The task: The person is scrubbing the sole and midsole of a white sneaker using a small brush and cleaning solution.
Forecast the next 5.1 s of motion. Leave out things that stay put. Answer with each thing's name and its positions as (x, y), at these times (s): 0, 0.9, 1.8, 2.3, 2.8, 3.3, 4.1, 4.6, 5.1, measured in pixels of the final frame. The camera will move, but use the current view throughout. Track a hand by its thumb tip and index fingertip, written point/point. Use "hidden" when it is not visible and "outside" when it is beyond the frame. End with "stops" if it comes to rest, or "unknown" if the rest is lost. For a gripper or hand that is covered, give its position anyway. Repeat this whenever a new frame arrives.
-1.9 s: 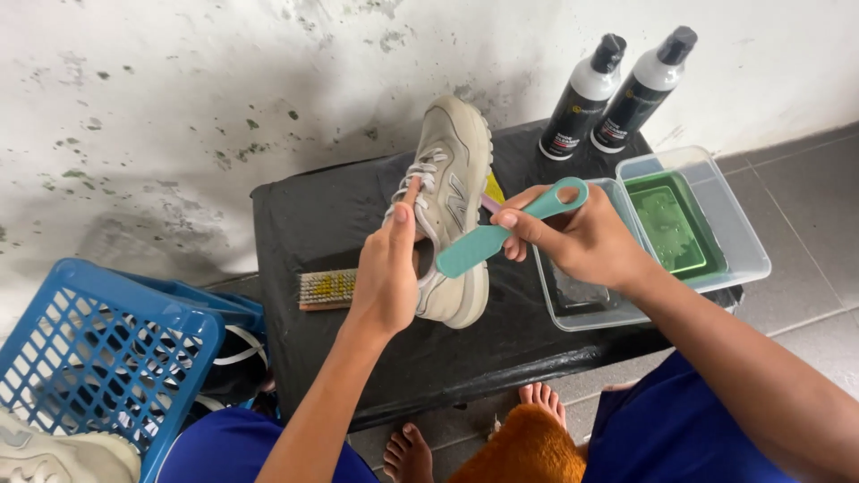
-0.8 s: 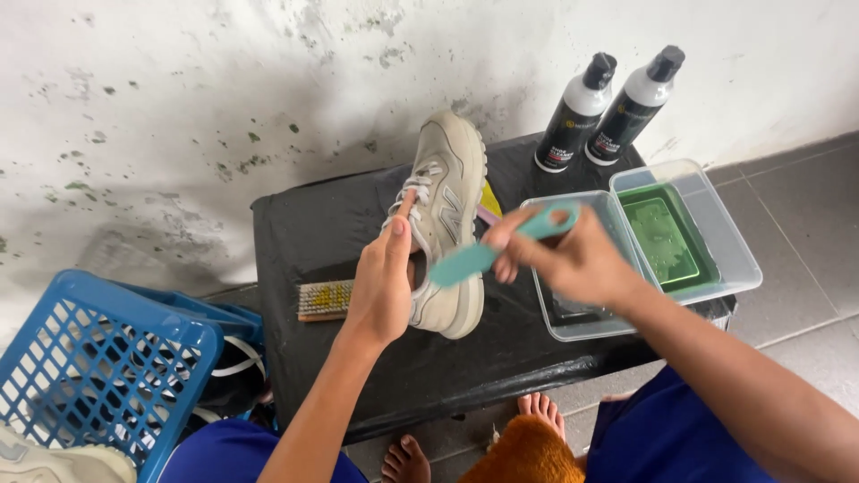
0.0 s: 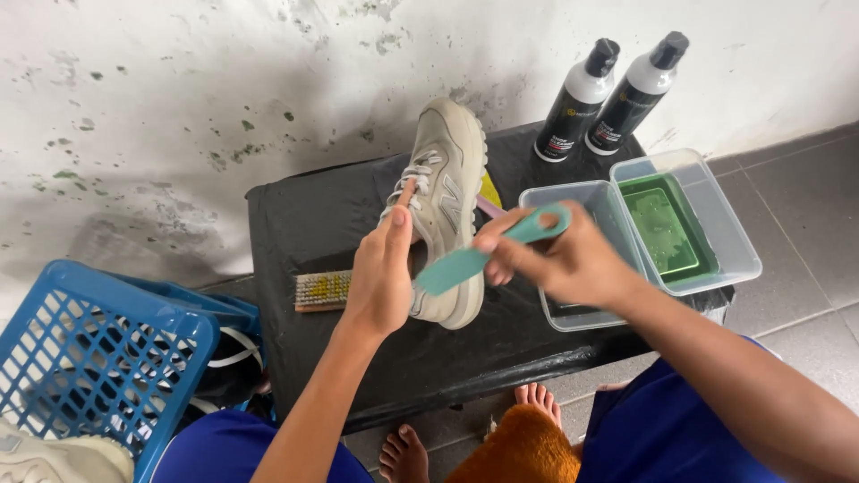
teal cleaning brush: (491, 250) (477, 285) (480, 286) (492, 253) (499, 248) (499, 238) (509, 203) (495, 235) (508, 214)
right hand: (490, 245)/(480, 247) (466, 286)/(459, 290) (473, 287)/(463, 288) (494, 249)/(480, 251) (500, 241)/(487, 244) (501, 229)/(491, 232) (508, 195)/(497, 202) (492, 231)/(485, 235) (504, 205)/(496, 211)

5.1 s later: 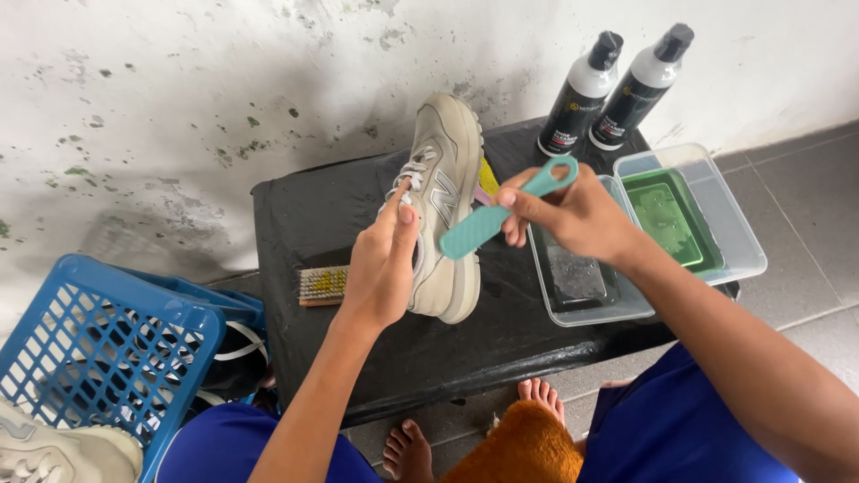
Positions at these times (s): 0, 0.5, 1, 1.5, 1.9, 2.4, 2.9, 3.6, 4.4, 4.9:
teal cleaning brush: (507, 208) (594, 179) (577, 202) (483, 255) (488, 243) (501, 213) (483, 259) (493, 245) (507, 223) (494, 243)
right hand: (503, 199)/(495, 205) (587, 165)/(581, 181) (575, 185)/(562, 192) (479, 258)/(469, 257) (486, 244)/(476, 243) (495, 213)/(487, 212) (479, 261)/(469, 260) (487, 247)/(483, 249) (508, 217)/(499, 220) (494, 242)/(484, 242)

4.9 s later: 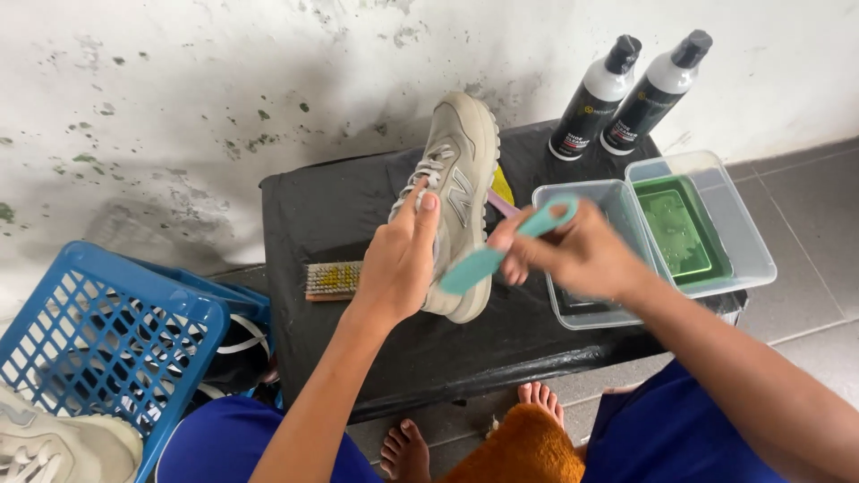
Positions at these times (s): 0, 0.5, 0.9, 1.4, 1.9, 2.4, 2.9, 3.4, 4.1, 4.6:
teal cleaning brush: (507, 246) (495, 257) (513, 239) (480, 299) (523, 256) (502, 289) (526, 237) (510, 266) (511, 250) (528, 204)
right hand: (507, 245)/(496, 244) (491, 255)/(484, 254) (506, 234)/(496, 239) (471, 300)/(465, 301) (515, 254)/(511, 259) (495, 290)/(488, 288) (523, 232)/(514, 237) (504, 270)/(497, 271) (512, 242)/(503, 243) (524, 195)/(515, 201)

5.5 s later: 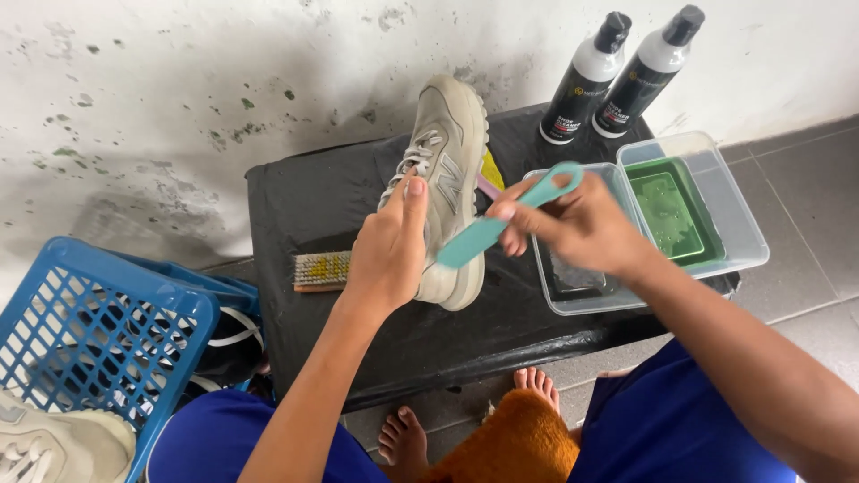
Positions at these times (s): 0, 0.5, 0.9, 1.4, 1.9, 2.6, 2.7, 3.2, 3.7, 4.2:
teal cleaning brush: (509, 217) (486, 269) (481, 276) (485, 266) (502, 254) (520, 226) (490, 262) (512, 237) (469, 297) (493, 259)
right hand: (503, 212)/(492, 211) (481, 275)/(473, 269) (472, 278)/(468, 276) (481, 264)/(474, 265) (498, 254)/(495, 257) (512, 227)/(510, 232) (486, 268)/(483, 265) (504, 242)/(501, 238) (461, 306)/(458, 299) (486, 260)/(482, 255)

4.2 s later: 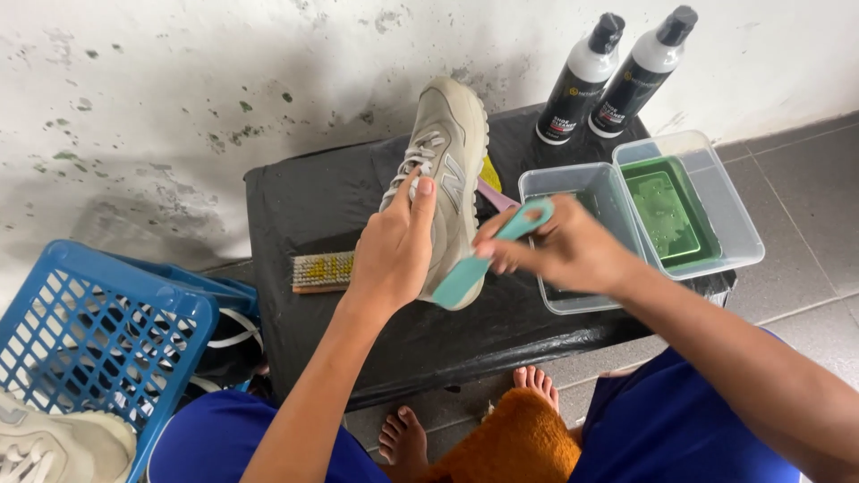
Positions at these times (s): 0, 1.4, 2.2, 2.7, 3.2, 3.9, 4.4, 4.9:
teal cleaning brush: (491, 254) (587, 196) (591, 217) (534, 255) (538, 248) (512, 265) (545, 237) (501, 272)
left hand: (425, 184)/(417, 172) (418, 203)/(414, 169) (461, 251)/(456, 238) (442, 277)/(453, 266) (455, 283)/(466, 269) (448, 277)/(463, 269) (447, 265)/(465, 263) (449, 264)/(467, 267)
right hand: (484, 255)/(480, 250) (579, 181)/(579, 196) (604, 200)/(580, 208) (542, 241)/(527, 254) (538, 246)/(533, 248) (506, 263)/(504, 265) (544, 233)/(539, 238) (491, 272)/(491, 271)

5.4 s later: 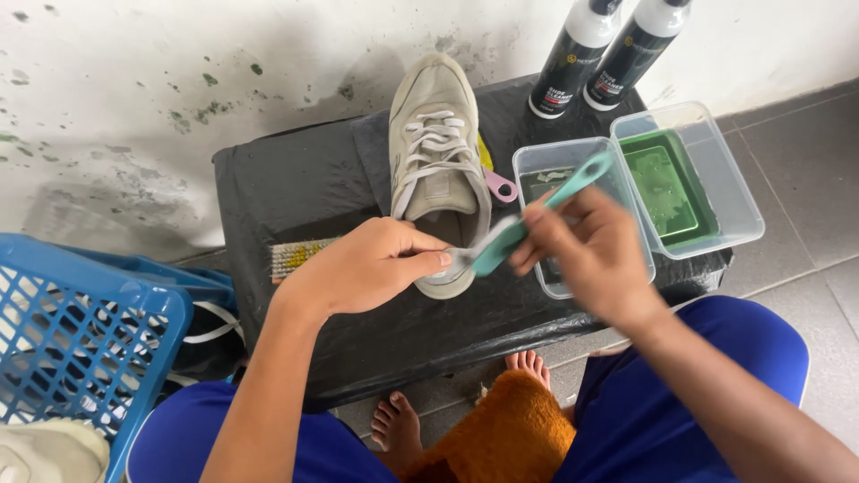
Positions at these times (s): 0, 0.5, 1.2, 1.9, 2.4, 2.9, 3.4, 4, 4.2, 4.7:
teal cleaning brush: (541, 215) (526, 223) (627, 154) (572, 216) (558, 236) (519, 270) (545, 237) (505, 274) (530, 245) (498, 273)
left hand: (439, 253)/(459, 257) (444, 251)/(463, 258) (447, 253)/(463, 260) (440, 253)/(450, 254) (445, 245)/(452, 279) (452, 247)/(439, 296) (450, 244)/(430, 296) stops
right hand: (536, 208)/(534, 213) (519, 222)/(516, 222) (621, 143)/(616, 156) (574, 209)/(553, 213) (546, 241)/(542, 234) (509, 277)/(503, 277) (535, 242)/(531, 236) (497, 284)/(488, 274) (522, 252)/(517, 243) (491, 284)/(484, 270)

